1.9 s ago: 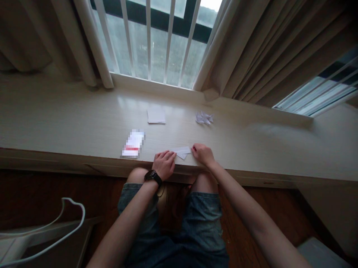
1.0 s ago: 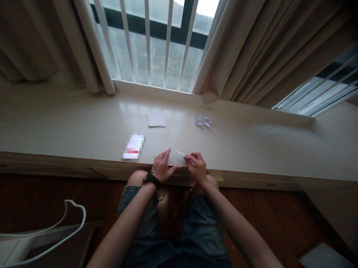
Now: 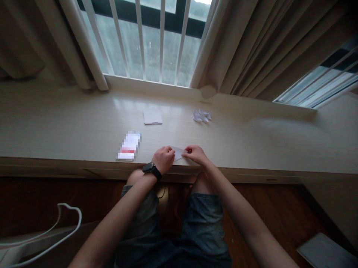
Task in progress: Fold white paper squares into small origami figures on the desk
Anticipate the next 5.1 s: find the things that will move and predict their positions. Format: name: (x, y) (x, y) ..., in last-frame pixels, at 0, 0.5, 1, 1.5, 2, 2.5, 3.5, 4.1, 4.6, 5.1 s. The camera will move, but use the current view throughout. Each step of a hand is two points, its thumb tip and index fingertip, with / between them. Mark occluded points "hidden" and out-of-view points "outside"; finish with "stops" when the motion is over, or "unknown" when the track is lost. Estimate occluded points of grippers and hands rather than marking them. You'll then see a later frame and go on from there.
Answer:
left hand: (174, 156)/(175, 154) (176, 159)/(176, 155) (175, 162)/(178, 162) (169, 160)/(173, 158) (171, 155)/(173, 154) (172, 152)/(171, 152) (172, 151)/(170, 152) (174, 153)/(170, 152) (174, 152)/(170, 149) (175, 152)/(173, 149)
right hand: (183, 155)/(185, 154) (184, 154)/(185, 150) (185, 161)/(183, 151) (181, 165)/(179, 158) (181, 155)/(180, 155) (181, 154)/(181, 154) (182, 152)/(182, 153) stops

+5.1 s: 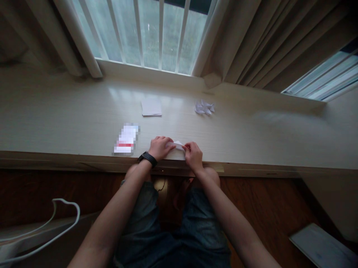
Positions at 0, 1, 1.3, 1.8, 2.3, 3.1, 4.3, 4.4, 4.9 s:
right hand: (185, 146)/(184, 148) (181, 145)/(183, 147) (181, 146)/(182, 148) (181, 148)/(184, 145) (175, 151)/(177, 141) (175, 151)/(176, 139) (181, 148)/(183, 141) stops

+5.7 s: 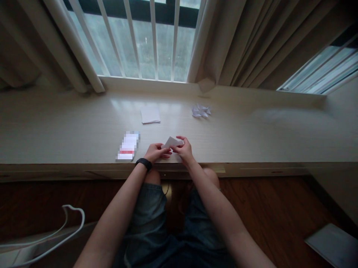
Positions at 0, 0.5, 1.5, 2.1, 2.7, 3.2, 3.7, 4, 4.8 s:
right hand: (170, 146)/(177, 138) (175, 146)/(181, 137) (172, 145)/(176, 138) (180, 143)/(185, 139) (174, 143)/(174, 145) (176, 146)/(176, 146) stops

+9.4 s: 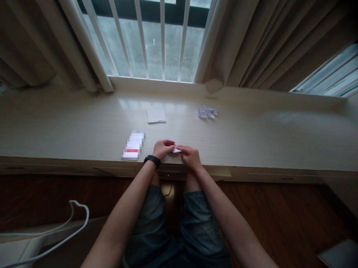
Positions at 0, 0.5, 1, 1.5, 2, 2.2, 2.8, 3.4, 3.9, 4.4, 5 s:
left hand: (175, 147)/(175, 145) (175, 147)/(175, 143) (177, 148)/(177, 145) (175, 142)/(173, 143) (180, 149)/(177, 151) (177, 149)/(177, 149) (178, 150)/(177, 151) (181, 151)/(178, 152) (181, 151)/(179, 151) (179, 151)/(178, 152) (177, 147)/(175, 144)
right hand: (182, 152)/(175, 148) (182, 153)/(175, 149) (183, 155)/(174, 149) (181, 149)/(178, 147) (180, 148)/(181, 149) stops

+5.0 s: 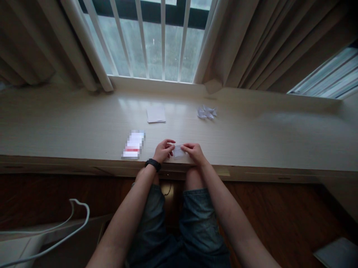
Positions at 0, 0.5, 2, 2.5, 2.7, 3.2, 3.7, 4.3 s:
left hand: (177, 146)/(175, 144) (177, 147)/(175, 146) (175, 156)/(176, 154) (174, 152)/(174, 152) (173, 152)/(174, 152) (173, 153)/(174, 153) (172, 151)/(173, 152) (170, 150)/(172, 151)

